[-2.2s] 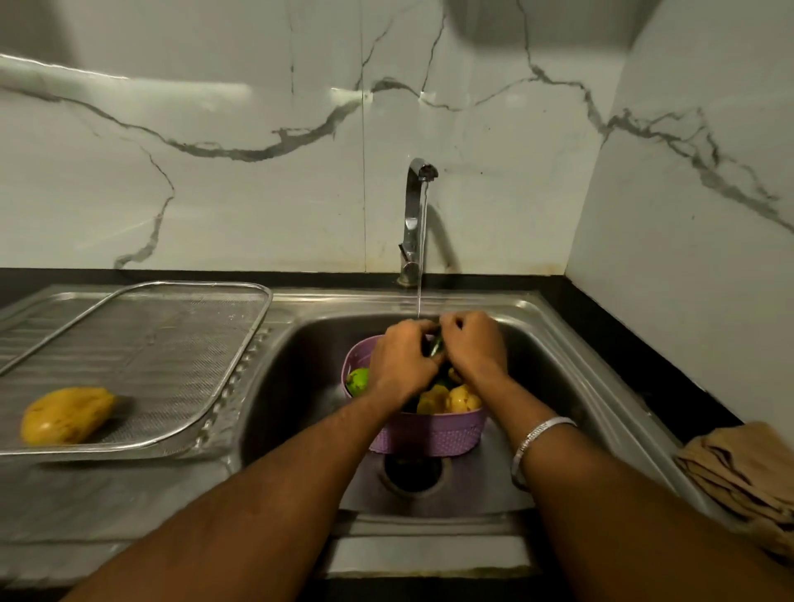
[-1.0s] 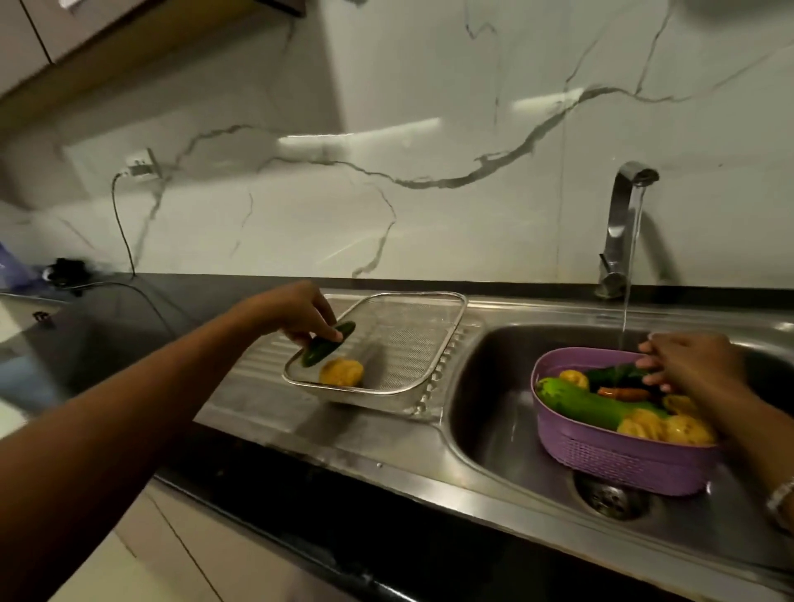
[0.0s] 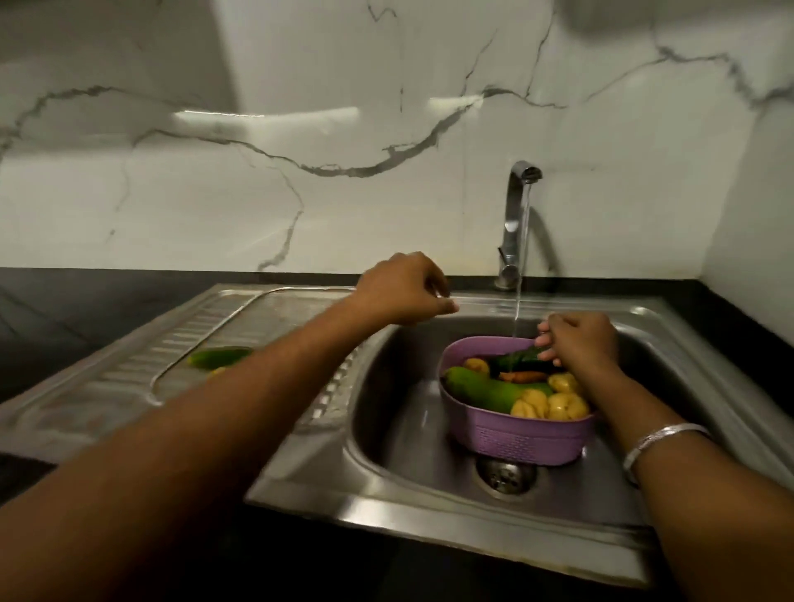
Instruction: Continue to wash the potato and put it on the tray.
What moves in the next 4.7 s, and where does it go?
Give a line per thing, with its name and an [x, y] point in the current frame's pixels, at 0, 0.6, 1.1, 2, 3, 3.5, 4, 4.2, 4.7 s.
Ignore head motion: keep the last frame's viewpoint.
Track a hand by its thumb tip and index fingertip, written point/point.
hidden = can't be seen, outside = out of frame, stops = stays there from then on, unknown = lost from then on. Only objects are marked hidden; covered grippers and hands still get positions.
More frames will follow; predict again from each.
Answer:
small yellow potato: [567, 407] [568, 406] [539, 340] [515, 329] [514, 329] [516, 330] [519, 329] [514, 328] [509, 337]
left hand: [462, 306]/[450, 299] [581, 421]/[567, 401] [538, 345]/[538, 333] [519, 341]/[521, 324] [518, 341]/[521, 324] [523, 338]/[521, 325] [526, 338]/[526, 326] [521, 343]/[517, 324] [521, 353]/[516, 328]
right hand: [554, 317]/[539, 329] [565, 315]/[551, 328] [550, 303]/[543, 316] [510, 320]/[515, 312] [507, 316]/[515, 313] [518, 313]/[519, 317] [524, 307]/[524, 316] [522, 315]/[516, 314] [507, 318]/[507, 321]

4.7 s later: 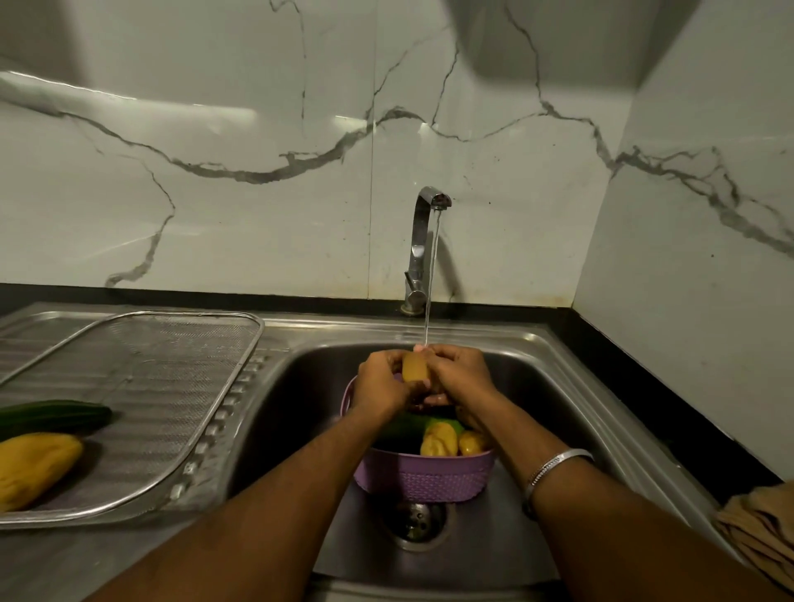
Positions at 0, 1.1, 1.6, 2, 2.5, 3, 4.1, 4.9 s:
small yellow potato: [416, 367] [418, 364] [416, 369] [416, 364] [423, 366] [427, 358] [436, 368] [420, 361]
left hand: [428, 384]/[422, 358] [430, 376]/[429, 375] [431, 382]/[428, 372] [429, 382]/[426, 364] [435, 382]/[434, 362] [438, 371]/[438, 359] [443, 377]/[444, 351] [432, 370]/[432, 348]
right hand: [414, 347]/[414, 351] [415, 351]/[411, 352] [417, 353]/[413, 354] [420, 350]/[416, 347] [420, 343]/[422, 344] [432, 337]/[429, 342] [435, 337]/[435, 343] [430, 342]/[418, 345]

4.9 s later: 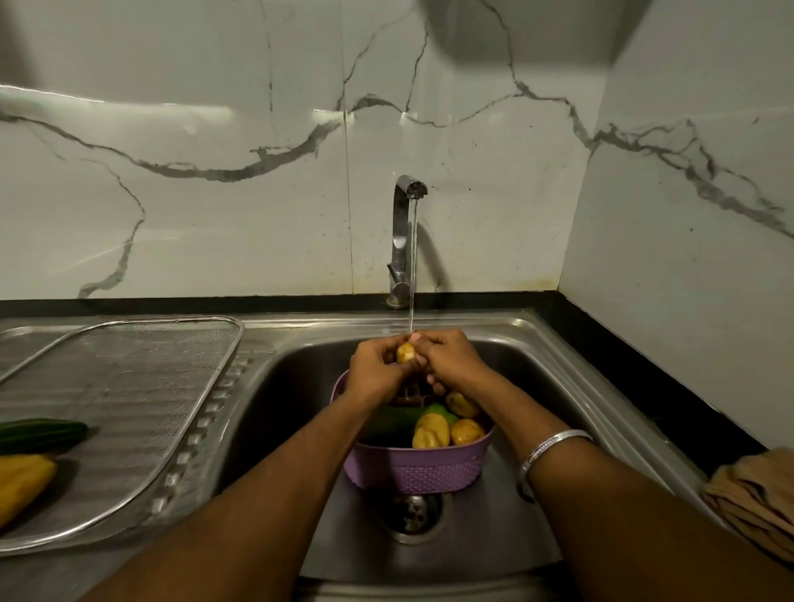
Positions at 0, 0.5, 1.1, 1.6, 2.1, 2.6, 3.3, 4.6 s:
small yellow potato: [407, 354] [412, 354] [412, 358] [411, 356] [412, 351] [418, 340] [406, 347] [424, 352]
left hand: [420, 362]/[418, 340] [408, 359]/[414, 348] [410, 360]/[411, 349] [407, 360]/[411, 347] [408, 356]/[411, 338] [410, 346]/[411, 330] [405, 349]/[403, 342] [420, 344]/[427, 348]
right hand: [416, 334]/[404, 337] [418, 339]/[403, 335] [417, 339]/[404, 341] [411, 340]/[402, 339] [413, 328]/[408, 334] [421, 315]/[426, 335] [415, 329]/[409, 332] [445, 317]/[440, 347]

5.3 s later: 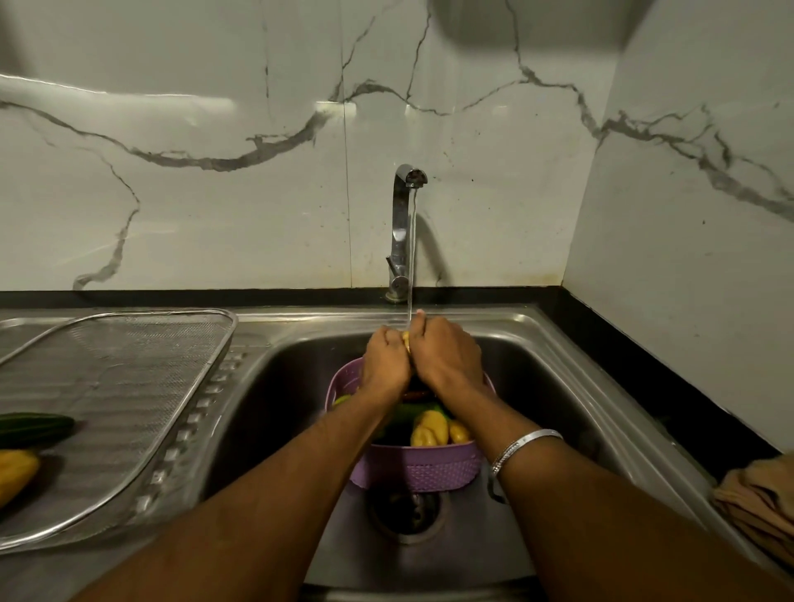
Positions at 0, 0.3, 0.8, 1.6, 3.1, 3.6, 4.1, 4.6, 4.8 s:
left hand: [391, 329]/[407, 343] [399, 329]/[417, 349] [419, 315]/[423, 343] [400, 316]/[412, 333] [393, 320]/[425, 358] [383, 319]/[410, 357] [397, 328]/[401, 307] [414, 353]/[416, 339] [415, 355]/[418, 346]
right hand: [422, 304]/[422, 343] [430, 299]/[430, 334] [425, 305]/[425, 339] [413, 322]/[407, 341] [421, 315]/[420, 346] [401, 325]/[393, 320] [407, 347]/[399, 344] [404, 331]/[415, 320] [407, 332]/[415, 317]

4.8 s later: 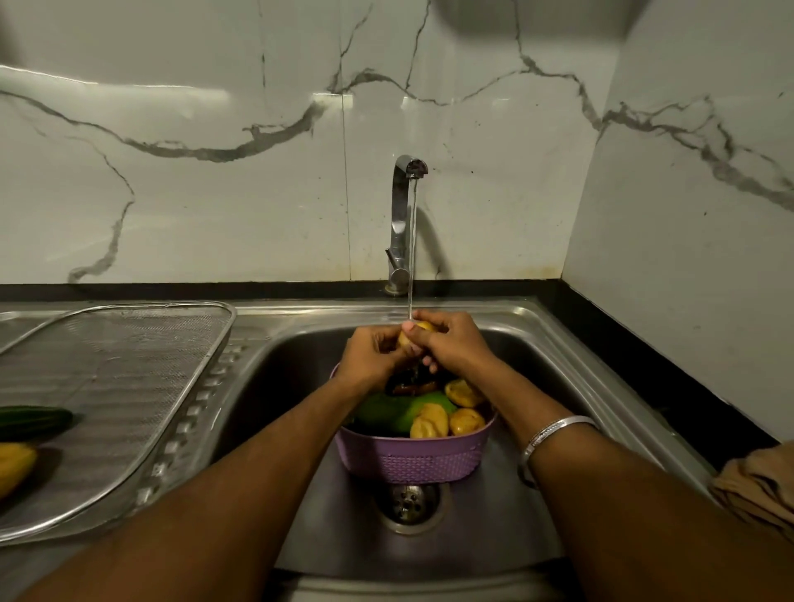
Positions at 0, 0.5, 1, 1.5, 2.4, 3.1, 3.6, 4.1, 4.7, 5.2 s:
left hand: [415, 347]/[418, 339] [418, 342]/[418, 319] [407, 336]/[411, 325] [384, 311]/[409, 348] [400, 321]/[424, 361] [420, 351]/[416, 333] [423, 354]/[420, 335] [424, 351]/[419, 337] stops
right hand: [407, 324]/[415, 309] [418, 305]/[419, 324] [427, 314]/[419, 318] [422, 306]/[414, 311] [419, 326]/[410, 334] [398, 332]/[411, 318] [407, 331]/[413, 315] [405, 323]/[410, 314] [402, 319]/[414, 314] [405, 327]/[413, 317]

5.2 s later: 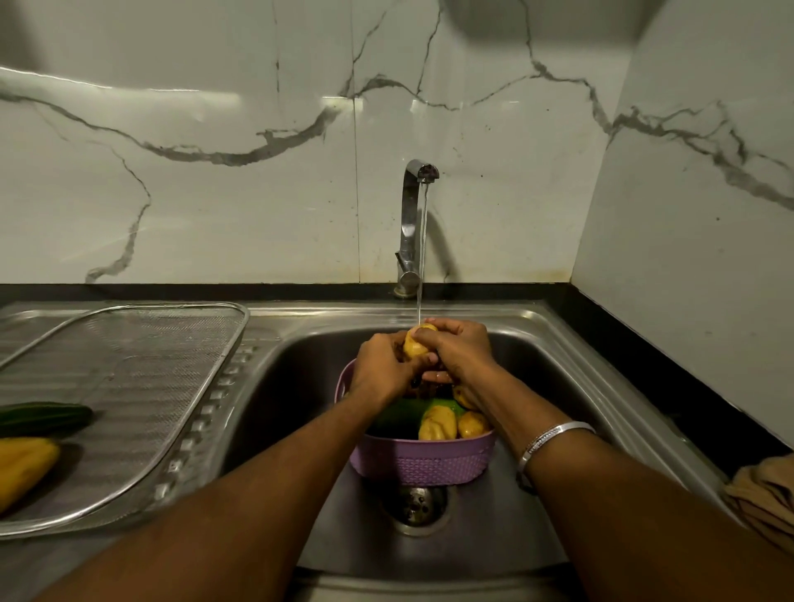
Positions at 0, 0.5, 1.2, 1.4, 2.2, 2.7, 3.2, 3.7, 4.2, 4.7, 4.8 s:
small yellow potato: [419, 341] [417, 343] [417, 358] [421, 353] [431, 348] [430, 336] [429, 324] [420, 342] [420, 329] [419, 334] [411, 323]
left hand: [432, 356]/[427, 345] [431, 356]/[425, 349] [431, 371]/[425, 358] [432, 375]/[428, 350] [417, 325]/[432, 337] [417, 313]/[423, 326] [431, 321]/[432, 314] [408, 324]/[426, 354] [407, 298]/[415, 333] [402, 306]/[417, 343] [394, 300]/[411, 338]
right hand: [413, 330]/[422, 320] [411, 332]/[412, 330] [418, 339]/[416, 344] [426, 324]/[423, 339] [439, 322]/[436, 335] [425, 315]/[422, 324] [450, 308]/[427, 338] [432, 318]/[429, 345] [429, 300]/[421, 332] [434, 305]/[428, 337] [421, 300]/[418, 317]

